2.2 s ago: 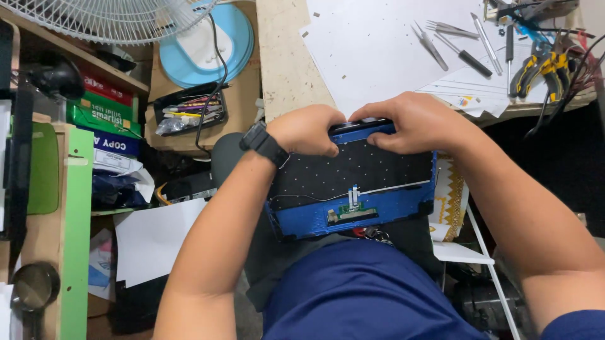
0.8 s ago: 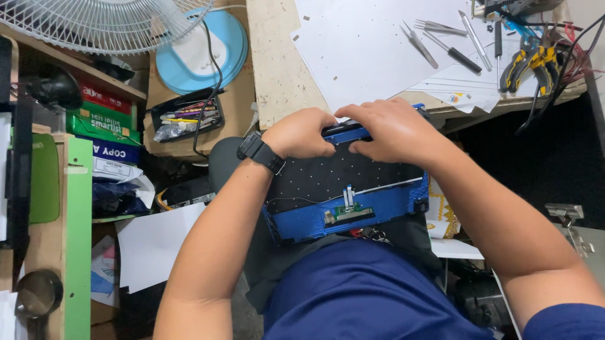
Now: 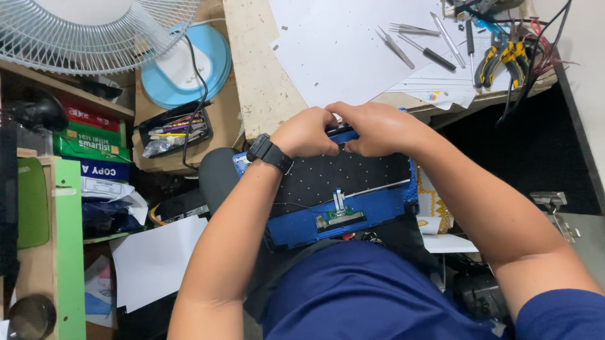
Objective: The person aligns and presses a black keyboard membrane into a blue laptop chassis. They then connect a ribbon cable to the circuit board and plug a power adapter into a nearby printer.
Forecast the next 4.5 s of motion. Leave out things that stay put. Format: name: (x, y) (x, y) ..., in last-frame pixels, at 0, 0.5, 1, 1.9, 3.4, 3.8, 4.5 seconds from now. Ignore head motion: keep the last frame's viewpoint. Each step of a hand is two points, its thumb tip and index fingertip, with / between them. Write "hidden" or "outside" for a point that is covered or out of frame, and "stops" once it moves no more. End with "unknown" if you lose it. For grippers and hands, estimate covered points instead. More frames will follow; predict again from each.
blue laptop chassis with black keyboard backing: (331, 181) (331, 182) (331, 181) (331, 181) (316, 166) (312, 167) (306, 165)
left hand: (333, 151)/(333, 132) (336, 150)/(336, 131) (337, 150)/(336, 132) (349, 152)/(346, 134) (335, 127)/(327, 119) (332, 118)/(326, 109) (322, 113)/(317, 105)
right hand: (351, 149)/(327, 109) (349, 150)/(329, 113) (360, 151)/(340, 112) (372, 149)/(353, 123) (356, 116)/(352, 88) (356, 109)/(347, 91) (363, 109)/(351, 104)

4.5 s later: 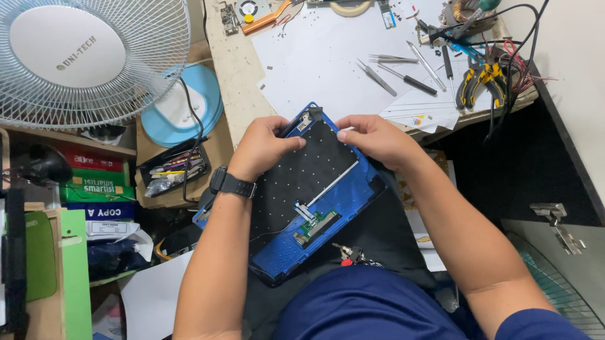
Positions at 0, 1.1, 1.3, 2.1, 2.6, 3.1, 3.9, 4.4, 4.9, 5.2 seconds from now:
blue laptop chassis with black keyboard backing: (291, 194) (290, 193) (288, 194) (284, 195) (284, 195) (286, 196) (281, 196) (279, 196) (278, 198) (284, 198)
left hand: (301, 143)/(297, 136) (315, 134)/(292, 122) (314, 138)/(292, 124) (314, 138)/(293, 128) (315, 138)/(292, 129) (328, 138)/(299, 126) (332, 139)/(303, 127) (324, 134)/(301, 122) (300, 147)/(284, 130) (266, 189)/(270, 172)
right hand: (340, 136)/(330, 131) (339, 137)/(323, 137) (339, 137)/(323, 139) (336, 142)/(318, 137) (340, 160)/(321, 132) (336, 172)/(320, 103) (339, 175)/(324, 94) (323, 187)/(318, 103) (318, 177)/(317, 98) (319, 163)/(318, 98)

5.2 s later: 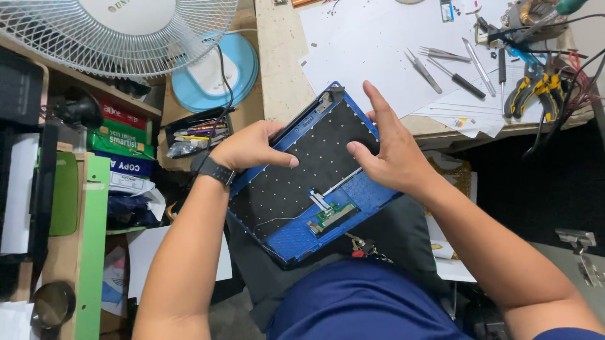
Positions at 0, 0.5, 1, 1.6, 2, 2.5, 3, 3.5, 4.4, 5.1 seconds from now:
blue laptop chassis with black keyboard backing: (311, 177) (344, 153) (359, 165) (359, 160) (360, 156) (364, 158) (362, 159) (365, 164) stops
left hand: (293, 165)/(298, 149) (310, 161)/(311, 145) (334, 168)/(335, 154) (328, 165)/(327, 156) (329, 165)/(327, 156) (332, 164)/(329, 159) (330, 165)/(325, 159) (331, 167)/(329, 158) stops
right hand: (354, 147)/(370, 79) (348, 55)/(324, 31) (357, 88)/(347, 68) (371, 150)/(360, 138) (376, 150)/(361, 135) (373, 148)/(351, 127) (355, 137)/(350, 120) (340, 134)/(338, 108) (322, 128)/(322, 94) (324, 119)/(316, 96)

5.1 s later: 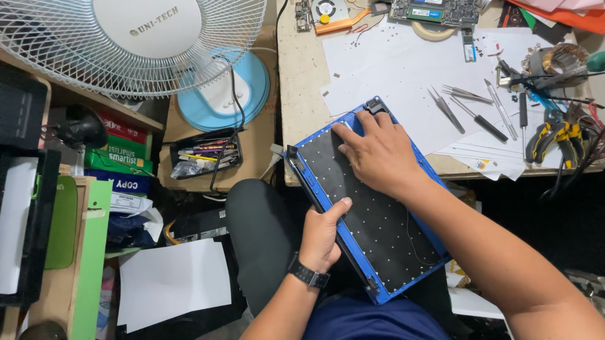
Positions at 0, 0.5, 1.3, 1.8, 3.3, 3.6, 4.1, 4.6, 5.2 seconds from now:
blue laptop chassis with black keyboard backing: (379, 198) (379, 196) (379, 193) (381, 191) (380, 192) (380, 193) (376, 187) (373, 184) (372, 181)
right hand: (344, 150)/(336, 126) (353, 145)/(338, 126) (377, 214)/(370, 184) (391, 196)/(393, 166) (410, 210)/(395, 187) (412, 205)/(392, 183) (402, 204)/(388, 180) (388, 216)/(364, 199) (384, 219)/(364, 200)

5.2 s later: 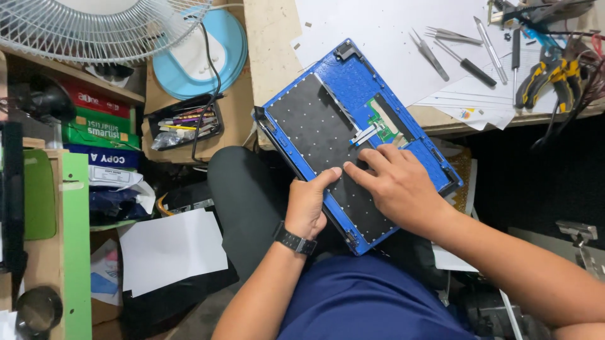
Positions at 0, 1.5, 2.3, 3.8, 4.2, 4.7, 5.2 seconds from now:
left hand: (336, 171)/(334, 162) (324, 165)/(328, 163) (329, 182)/(329, 179) (325, 177)/(337, 172) (326, 183)/(335, 178) (329, 183)/(341, 177) (333, 182)/(338, 179)
right hand: (370, 184)/(348, 166) (361, 167)/(338, 150) (373, 176)/(349, 161) (384, 181)/(366, 164) (383, 183)/(360, 166) (384, 188)/(361, 167) (378, 194)/(353, 176)

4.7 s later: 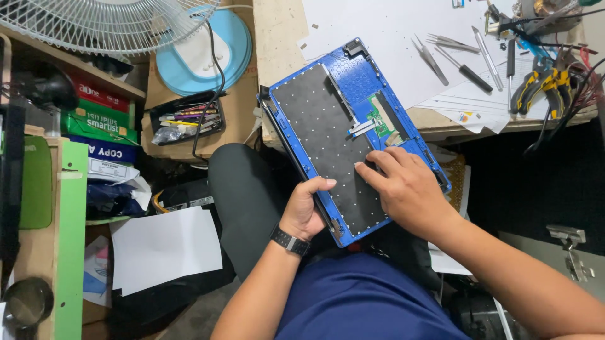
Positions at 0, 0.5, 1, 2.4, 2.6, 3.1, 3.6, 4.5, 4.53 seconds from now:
blue laptop chassis with black keyboard backing: (354, 141) (354, 139) (353, 139) (355, 134) (351, 131) (351, 128) (351, 130) (346, 134) (346, 135)
left hand: (328, 181)/(340, 174) (332, 179)/(337, 176) (335, 184)/(338, 173) (329, 181)/(325, 170) (324, 176)/(323, 166) (337, 179)/(333, 164) stops
right hand: (383, 185)/(360, 163) (377, 190)/(353, 172) (376, 189)/(350, 175) (371, 200)/(342, 183) (367, 197)/(356, 179) (370, 196)/(364, 175) (371, 198)/(358, 180) (384, 163)/(365, 145) (385, 162)/(366, 145)

